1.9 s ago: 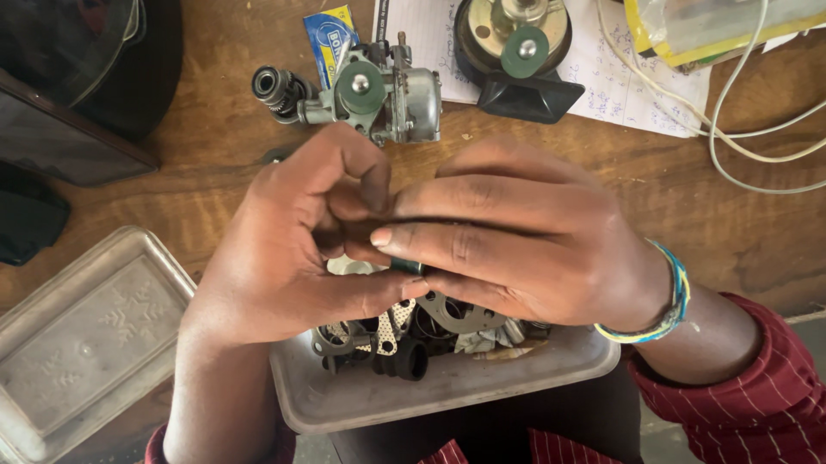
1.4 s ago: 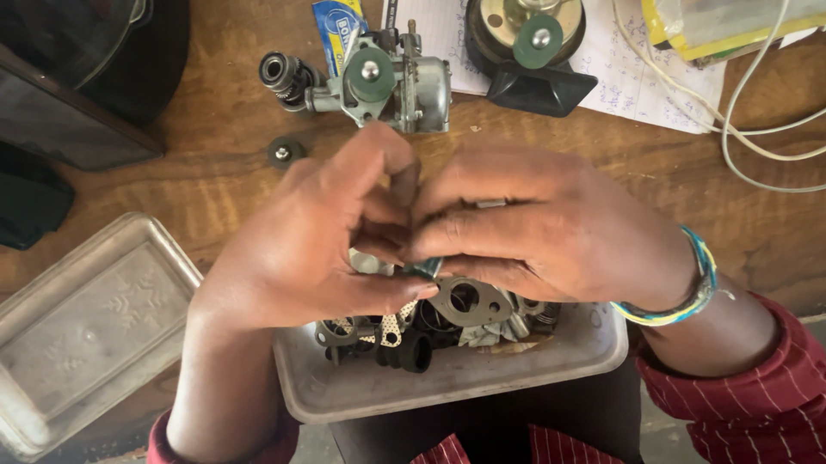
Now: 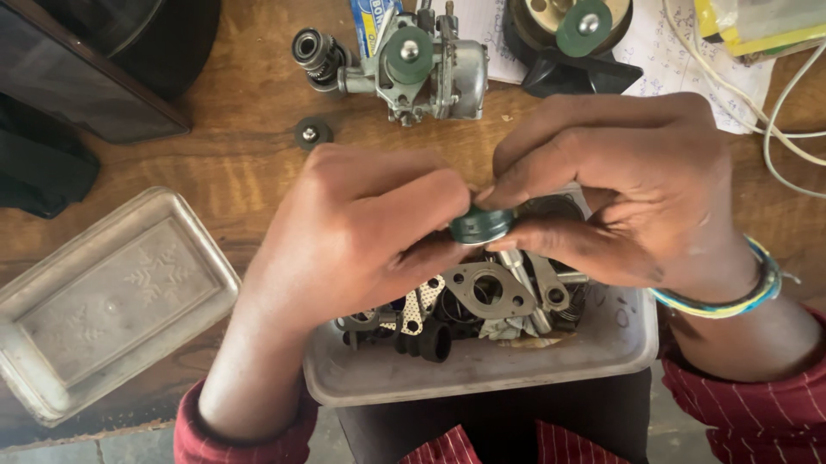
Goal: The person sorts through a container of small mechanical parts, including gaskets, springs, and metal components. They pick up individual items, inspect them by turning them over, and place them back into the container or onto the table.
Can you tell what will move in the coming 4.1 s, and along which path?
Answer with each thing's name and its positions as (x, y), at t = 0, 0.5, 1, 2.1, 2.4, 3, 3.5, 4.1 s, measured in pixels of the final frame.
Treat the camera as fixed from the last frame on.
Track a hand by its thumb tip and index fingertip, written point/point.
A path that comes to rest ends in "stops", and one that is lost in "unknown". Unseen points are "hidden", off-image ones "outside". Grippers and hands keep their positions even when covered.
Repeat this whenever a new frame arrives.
green round cap with metal base: (480, 226) hidden hidden (486, 166) (489, 182) (503, 186) (538, 208) (524, 191)
left hand: (462, 245)/(437, 212) (436, 290)/(457, 142) (472, 272)/(457, 167) (467, 195)/(451, 143) (461, 202)/(455, 165) (469, 214)/(476, 187) (504, 223)/(514, 212) (502, 207)/(500, 191)
right hand: (499, 233)/(508, 191) (489, 279)/(476, 247) (485, 271)/(465, 233) (505, 182)/(519, 132) (512, 222)/(511, 158) (518, 233)/(499, 168) (549, 253)/(528, 195) (528, 228)/(518, 143)

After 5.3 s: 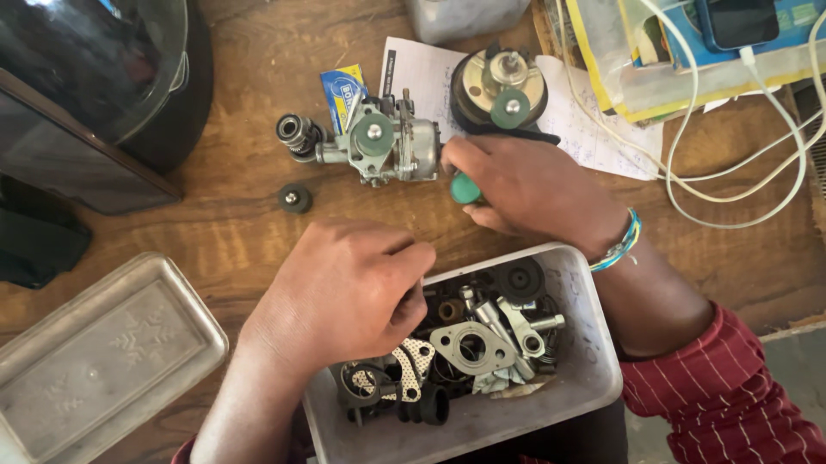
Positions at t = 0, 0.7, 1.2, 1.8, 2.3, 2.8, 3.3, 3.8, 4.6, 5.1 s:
green round cap with metal base: (465, 188) (468, 196) (472, 203) (466, 201) (467, 197) (474, 205) (494, 191) (468, 208) (479, 234) (499, 309)
left hand: (413, 292)/(402, 277) (408, 295)/(396, 285) (408, 299)/(396, 287) (408, 306)/(394, 293) (411, 307)/(397, 288) (409, 304)/(399, 284) (407, 296)/(405, 280) (441, 284)/(424, 235) (448, 334)/(439, 307) (422, 287)/(425, 241)
right hand: (471, 214)/(455, 168) (479, 224)/(459, 190) (480, 224)/(455, 195) (478, 221)/(451, 195) (481, 219)/(456, 190) (487, 228)/(464, 190) (494, 216)/(477, 186) (461, 240)/(441, 221) (465, 266)/(452, 242) (514, 287)/(517, 281)

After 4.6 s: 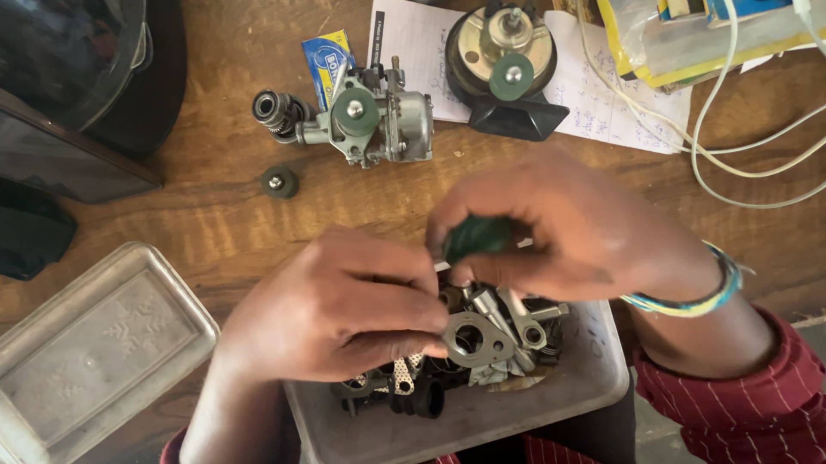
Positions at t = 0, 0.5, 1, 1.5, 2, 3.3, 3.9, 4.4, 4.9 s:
green round cap with metal base: (478, 238) (500, 312) stops
thin oval metal gasket: hidden hidden hidden (413, 280) (422, 231) (438, 247) (435, 240) (437, 238) (440, 231)
left hand: (442, 351)/(432, 323) (416, 294)/(418, 245) (402, 287)/(380, 248) (415, 309)/(393, 272) (380, 239)/(368, 233) (404, 259)/(382, 255) (400, 257)/(375, 257) (410, 248)/(389, 222) (414, 265)/(391, 204)
right hand: (461, 275)/(448, 248) (517, 290)/(520, 283) (478, 293)/(460, 283) (446, 262)/(449, 260) (465, 229)/(474, 205) (476, 221)/(487, 209) (475, 218)/(487, 207) (473, 215)/(496, 215) (472, 230)/(486, 228)

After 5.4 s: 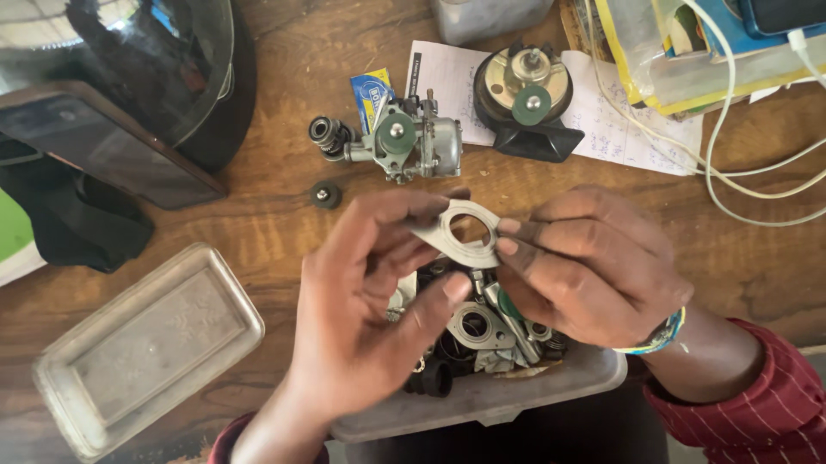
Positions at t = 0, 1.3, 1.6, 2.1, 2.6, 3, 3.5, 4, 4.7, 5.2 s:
thin oval metal gasket: (467, 232) (457, 243) (459, 246) (444, 239) (442, 241) (435, 240) (436, 236) (445, 229) (440, 232) (402, 212)
left hand: (458, 282)/(437, 201) (447, 279)/(397, 203) (453, 278)/(394, 211) (442, 279)/(372, 212) (458, 281)/(386, 212) (454, 277)/(385, 207) (452, 273)/(386, 211) (458, 270)/(399, 205) (462, 258)/(429, 208) (394, 198)/(370, 194)
right hand: (493, 237)/(510, 236) (472, 262)/(500, 256) (472, 267)/(505, 263) (464, 278)/(486, 256) (467, 256)/(475, 242) (460, 263)/(470, 244) (455, 280)/(468, 243) (465, 279)/(479, 236) (462, 248)/(476, 228) (461, 265)/(475, 259)

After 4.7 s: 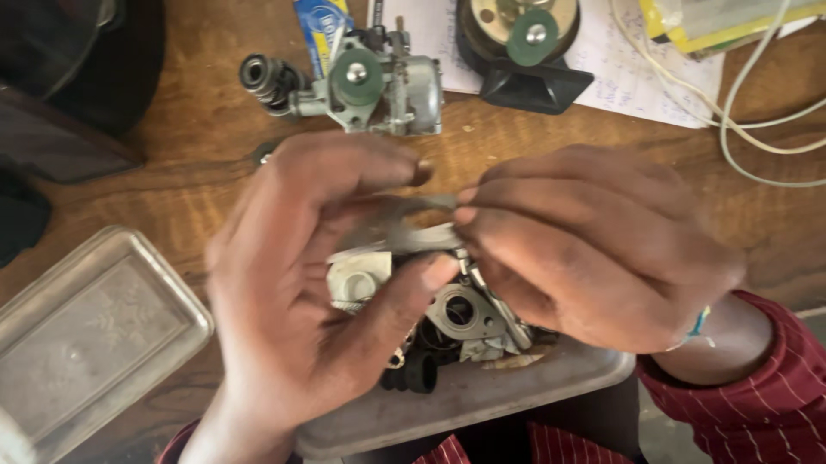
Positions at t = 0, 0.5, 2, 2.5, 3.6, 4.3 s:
thin oval metal gasket: (413, 213) (358, 182) hidden hidden hidden hidden
left hand: (445, 249)/(398, 179) (345, 163)/(310, 155) (365, 203)/(335, 200) (344, 214)/(331, 200) (369, 205)/(350, 182) (354, 210)/(328, 172)
right hand: (443, 232)/(465, 207) (440, 255)/(460, 247) (438, 413)/(368, 402) (421, 395)/(406, 361) (401, 339)/(384, 314) (443, 343)/(436, 313)

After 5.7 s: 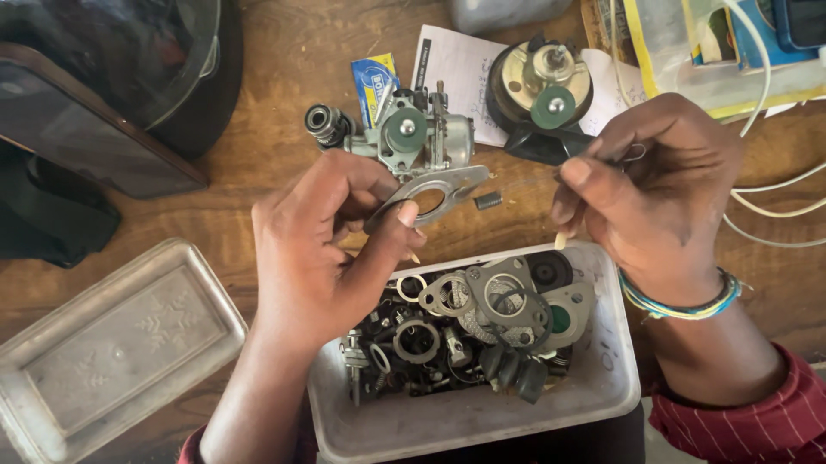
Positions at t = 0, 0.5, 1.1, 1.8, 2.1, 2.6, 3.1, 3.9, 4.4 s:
thin oval metal gasket: (429, 198) (426, 202) (436, 199) (433, 207) (407, 202) (395, 208) (335, 184) (227, 141) (234, 142)
small coil spring with long wire hook: (523, 184) (525, 183) (523, 234) hidden hidden hidden hidden hidden hidden
left hand: (409, 201)/(386, 196) (404, 202)/(389, 199) (413, 235)/(396, 234) (408, 226)/(400, 216) (397, 227)/(377, 211) (388, 231)/(368, 202) (317, 204)/(286, 203) (238, 160)/(224, 208) (244, 164)/(226, 211)
right hand: (574, 159)/(597, 159) (578, 152)/(599, 159) (588, 202)/(565, 182) (531, 400)/(552, 357) (434, 401)/(400, 379) (363, 382)/(351, 366) (363, 381)/(351, 371) (378, 375)/(379, 367) (379, 370)/(375, 362)

